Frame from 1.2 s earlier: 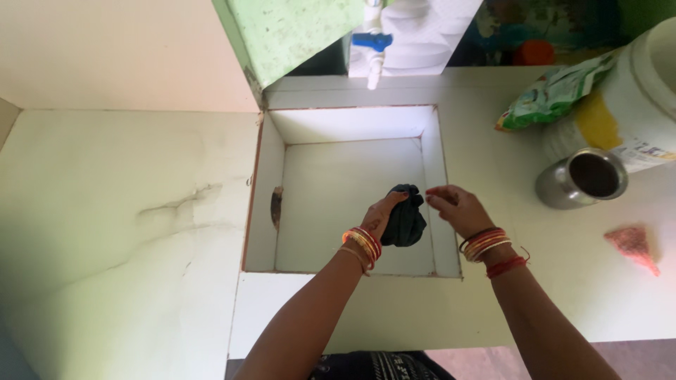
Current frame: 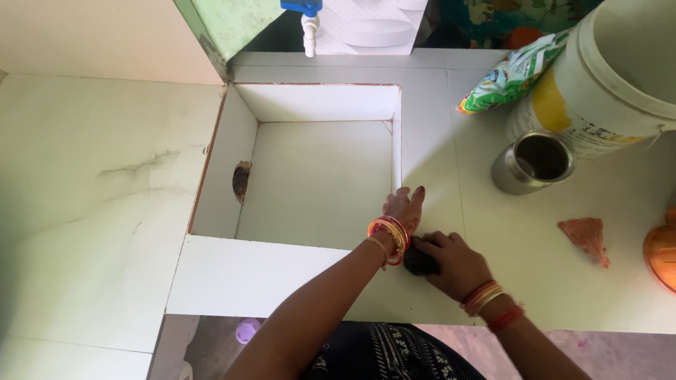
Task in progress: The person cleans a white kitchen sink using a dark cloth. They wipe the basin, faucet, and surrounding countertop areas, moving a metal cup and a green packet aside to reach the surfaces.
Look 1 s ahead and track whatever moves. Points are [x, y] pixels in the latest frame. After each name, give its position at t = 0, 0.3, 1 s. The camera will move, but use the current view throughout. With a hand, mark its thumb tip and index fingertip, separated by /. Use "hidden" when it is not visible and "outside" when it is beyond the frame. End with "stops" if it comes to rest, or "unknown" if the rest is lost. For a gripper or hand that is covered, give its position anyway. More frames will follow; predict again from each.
dark cloth: [420, 259] [479, 218] [509, 226]
metal cup: [532, 163] [532, 163] [524, 140]
left hand: [422, 188]/[406, 189] [466, 193]/[444, 175] [495, 151]/[485, 149]
right hand: [432, 273]/[417, 240] [480, 235]/[481, 213] [497, 160]/[513, 157]

